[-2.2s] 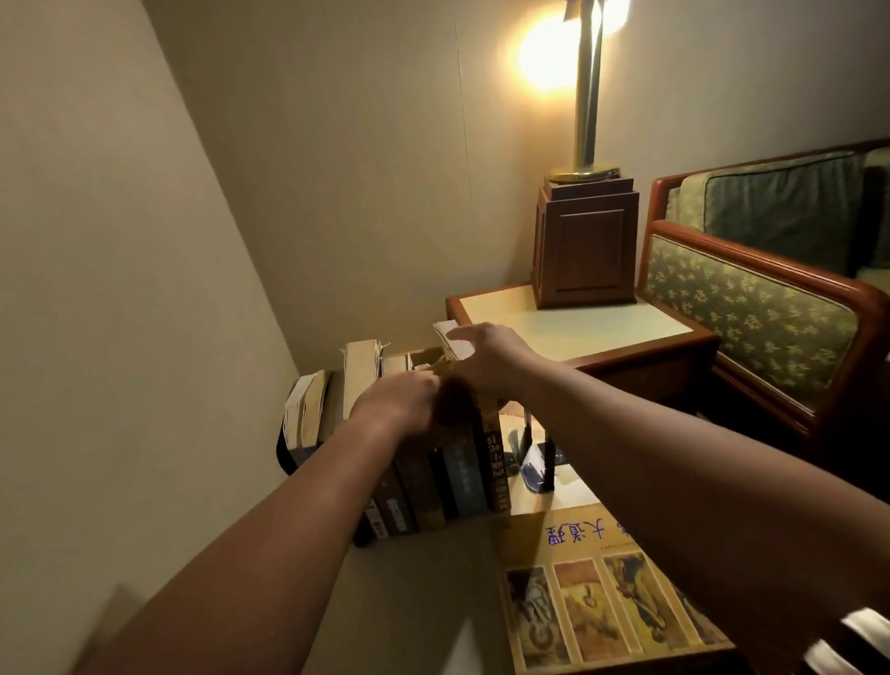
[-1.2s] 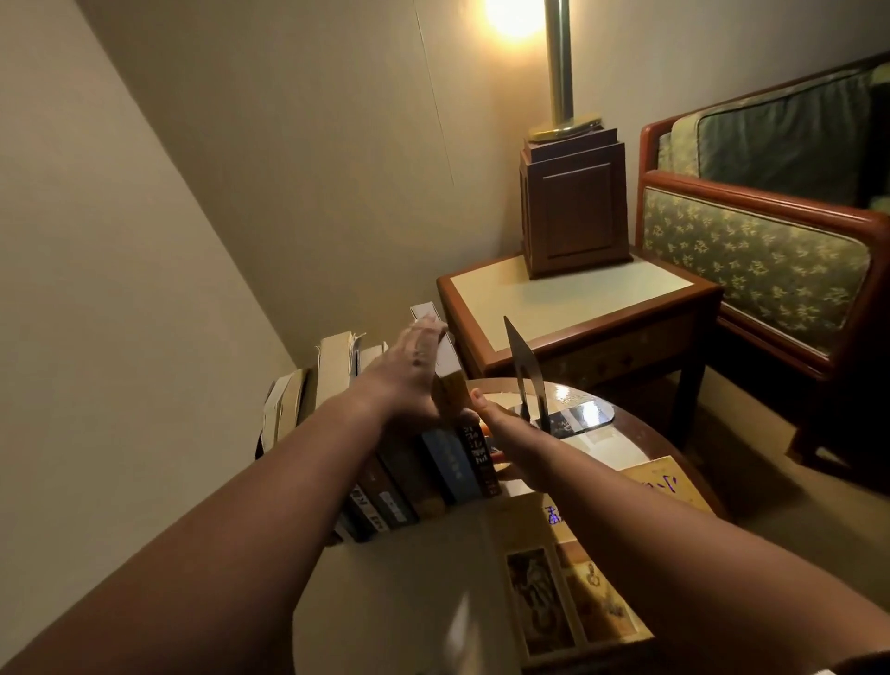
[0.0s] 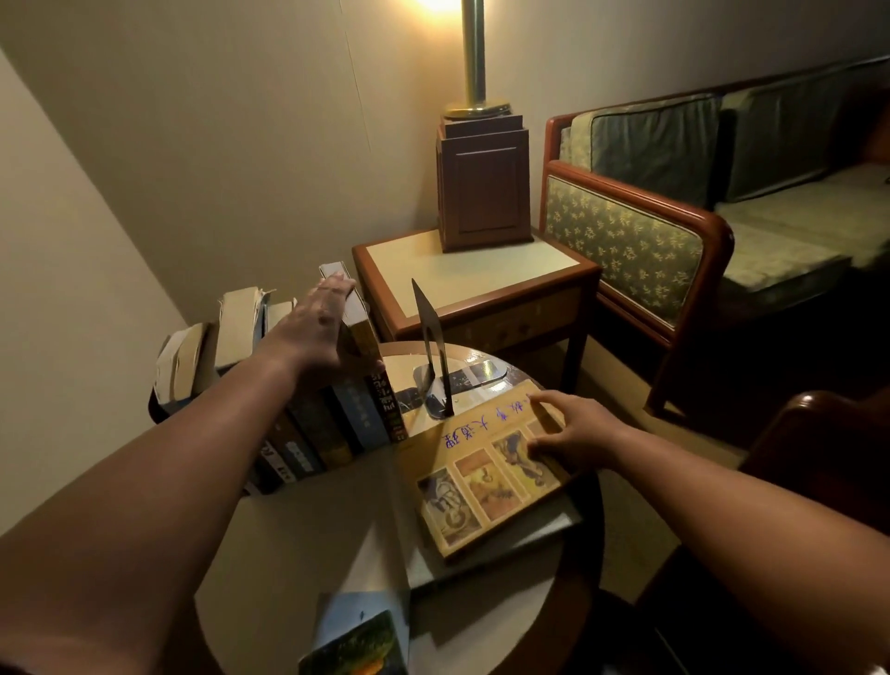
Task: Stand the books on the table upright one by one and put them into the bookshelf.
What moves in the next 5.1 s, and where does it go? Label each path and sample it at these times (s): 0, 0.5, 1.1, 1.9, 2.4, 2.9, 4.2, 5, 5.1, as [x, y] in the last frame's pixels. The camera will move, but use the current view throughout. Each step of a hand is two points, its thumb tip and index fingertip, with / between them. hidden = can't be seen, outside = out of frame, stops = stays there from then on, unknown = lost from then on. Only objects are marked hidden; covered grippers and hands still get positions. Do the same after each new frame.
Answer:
yellow book with four pictures: [489, 466] [492, 463] [493, 422] [467, 409] [458, 402] [459, 393] [385, 352] [387, 364] [386, 366]
right hand: [529, 445]/[529, 392] [548, 434]/[532, 387] [504, 353]/[471, 320] [471, 347]/[425, 317] [470, 327]/[441, 298] [468, 333]/[426, 293] [374, 285]/[373, 302] [389, 323]/[367, 347] [390, 325]/[371, 345]

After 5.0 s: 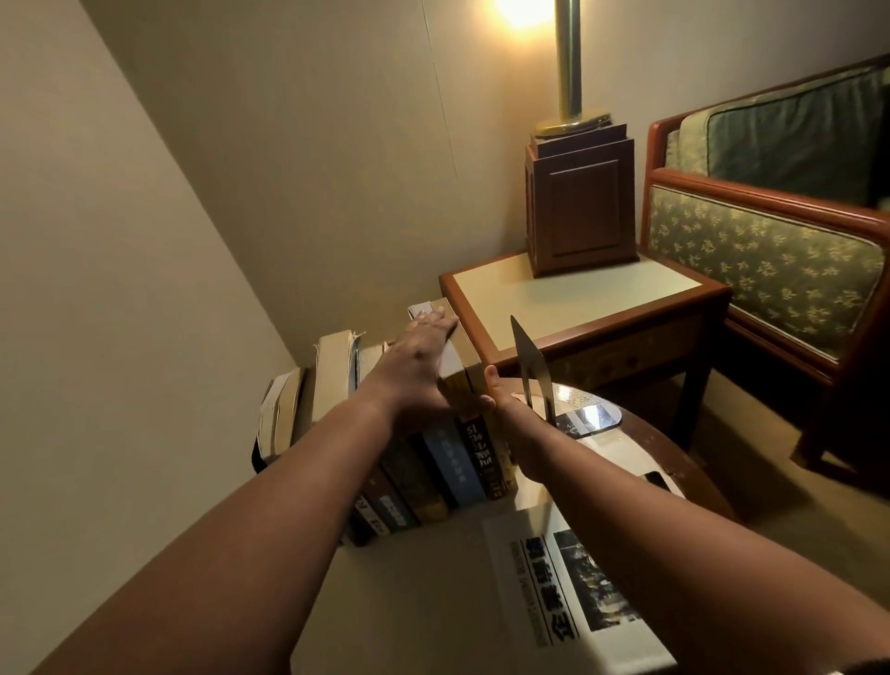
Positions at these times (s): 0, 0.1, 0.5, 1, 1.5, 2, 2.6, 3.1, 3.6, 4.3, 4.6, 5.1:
white book with city photo: [584, 582] [584, 582] [584, 582] [601, 579] [616, 551] [617, 540] [596, 509] [617, 494] [619, 499] [566, 463] [542, 418] [503, 396]
left hand: [469, 400]/[450, 315] [471, 402]/[452, 316] [471, 399]/[446, 317] [494, 401]/[449, 320] [492, 405]/[452, 319] [493, 410]/[450, 321] [490, 412]/[449, 324] [485, 404]/[449, 321] [480, 404]/[450, 318] [465, 402]/[449, 320] [464, 402]/[451, 321] [481, 405]/[454, 319]
right hand: [489, 369]/[463, 392] [489, 371]/[466, 390] [490, 390]/[477, 404] [643, 597]/[606, 499] [638, 579]/[585, 510] [576, 653]/[500, 612] [575, 538]/[553, 498] [641, 420]/[652, 389] [627, 433]/[591, 386] [576, 380]/[550, 345] [540, 333]/[523, 299] [484, 329]/[486, 335]

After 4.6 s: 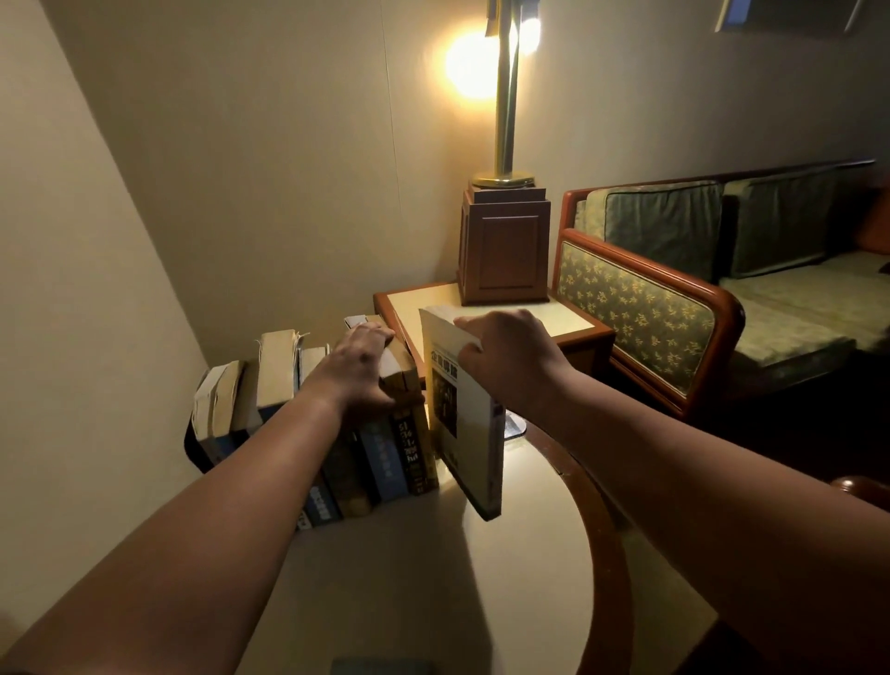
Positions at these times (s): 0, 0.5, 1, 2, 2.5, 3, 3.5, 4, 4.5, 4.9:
white book with city photo: [463, 409] [432, 395] [432, 400] [434, 404] stops
small dark green book with orange figure: outside outside outside outside outside outside outside [430, 669] [502, 541] [503, 524]
small light blue book with colorful houses: [382, 667] [382, 667] [382, 667] [382, 667] [382, 667] [382, 667] [382, 667] outside [485, 575] [523, 536]
left hand: [396, 401]/[390, 329] [411, 404]/[393, 328] [401, 400]/[390, 326] [430, 379]/[428, 339] stops
right hand: [467, 342]/[455, 314] [421, 338]/[421, 343] [444, 362]/[426, 368] [452, 406]/[419, 409] [437, 416]/[421, 411] [426, 452]/[427, 439] outside [452, 654]/[416, 589] [521, 543]/[498, 504] [516, 511]/[536, 481]

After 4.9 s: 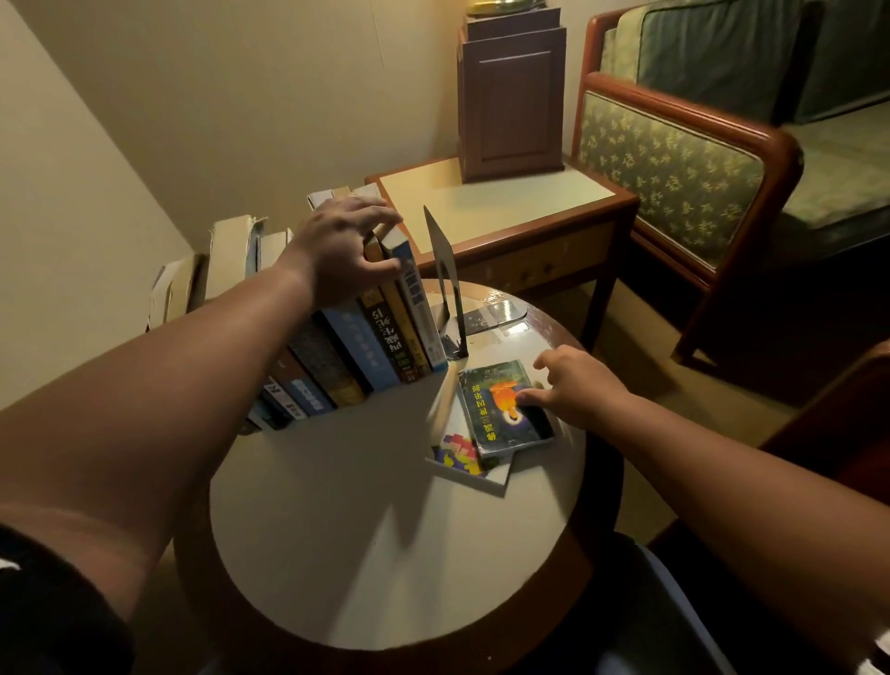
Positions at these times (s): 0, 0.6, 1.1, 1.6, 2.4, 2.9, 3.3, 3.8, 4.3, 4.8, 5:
small dark green book with orange figure: [505, 406] [530, 373] [548, 337] [539, 332] [532, 310] [527, 311] [513, 332] [472, 336] [443, 320] [444, 332] [447, 333]
right hand: [513, 393]/[536, 363] [540, 360]/[553, 327] [538, 310]/[521, 291] [552, 299]/[529, 296] [518, 299]/[533, 270] [528, 323]/[528, 274] [526, 337]/[513, 294] [485, 341]/[468, 302] [433, 332]/[430, 298] [430, 356]/[435, 321] [428, 359]/[435, 323]

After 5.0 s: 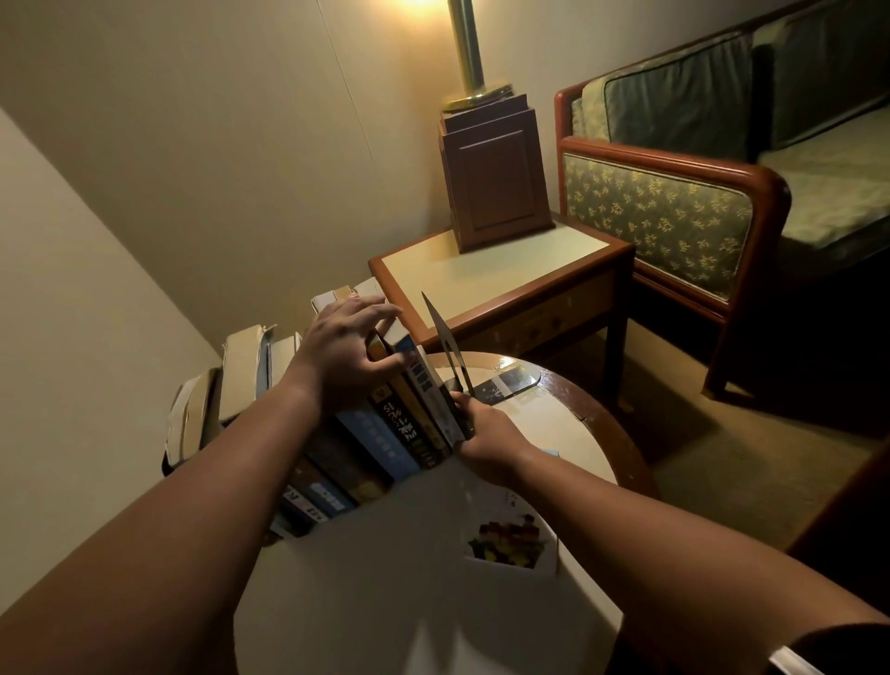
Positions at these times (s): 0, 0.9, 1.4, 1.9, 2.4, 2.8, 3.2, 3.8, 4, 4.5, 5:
small light blue book with colorful houses: [510, 529] [510, 529] [543, 481] [547, 442] [551, 439] [554, 441] [544, 399] [510, 445] [465, 384] [410, 356] [414, 376]
right hand: [444, 442]/[447, 402] [482, 456]/[472, 404] [547, 493]/[537, 439] [531, 435]/[540, 404] [528, 434]/[555, 379] [541, 400]/[545, 368] [559, 380]/[543, 334] [552, 412]/[504, 364] [512, 367]/[486, 302] [443, 371]/[436, 305] [437, 392]/[447, 352]

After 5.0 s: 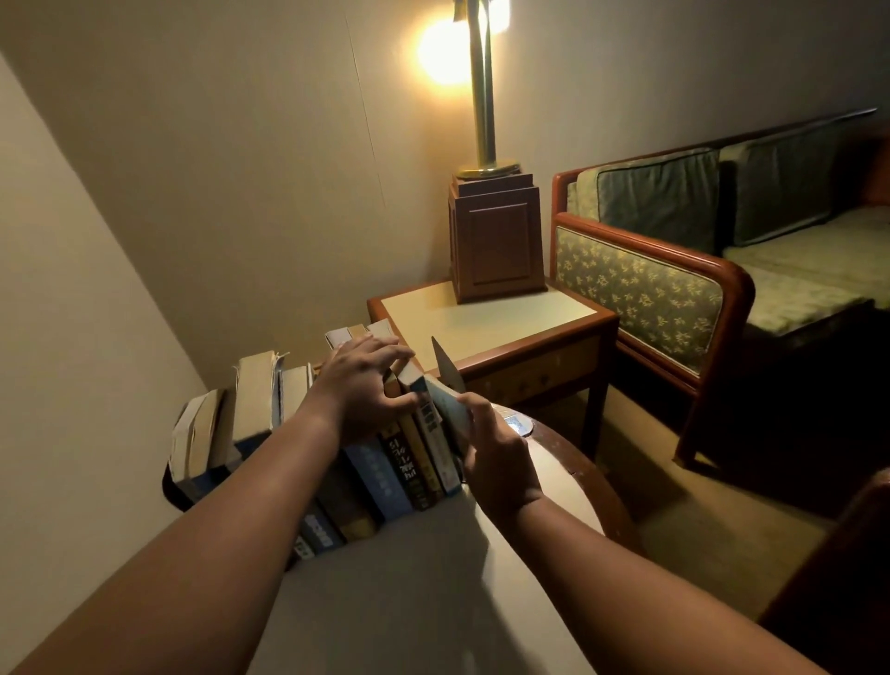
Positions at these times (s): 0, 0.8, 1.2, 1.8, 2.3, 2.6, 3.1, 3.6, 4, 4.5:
small light blue book with colorful houses: [451, 415] [458, 433] [457, 440] [460, 442] [462, 442] [464, 442] [457, 433] [449, 431] [453, 433] [446, 429]
left hand: [421, 391]/[412, 348] [421, 390]/[411, 350] [421, 386]/[409, 348] [423, 388]/[412, 348] [424, 392]/[415, 348] [411, 414]/[413, 352] [363, 514]/[392, 453] [361, 508]/[390, 453] [360, 503]/[394, 454] [311, 522]/[347, 472]
right hand: [444, 435]/[458, 397] [463, 480]/[461, 458] [456, 459]/[462, 455] [444, 499]/[459, 452] [434, 495]/[451, 445] [437, 497]/[459, 450] [408, 480]/[457, 439] [393, 469]/[442, 448] [389, 480]/[447, 447] [374, 462]/[447, 442]

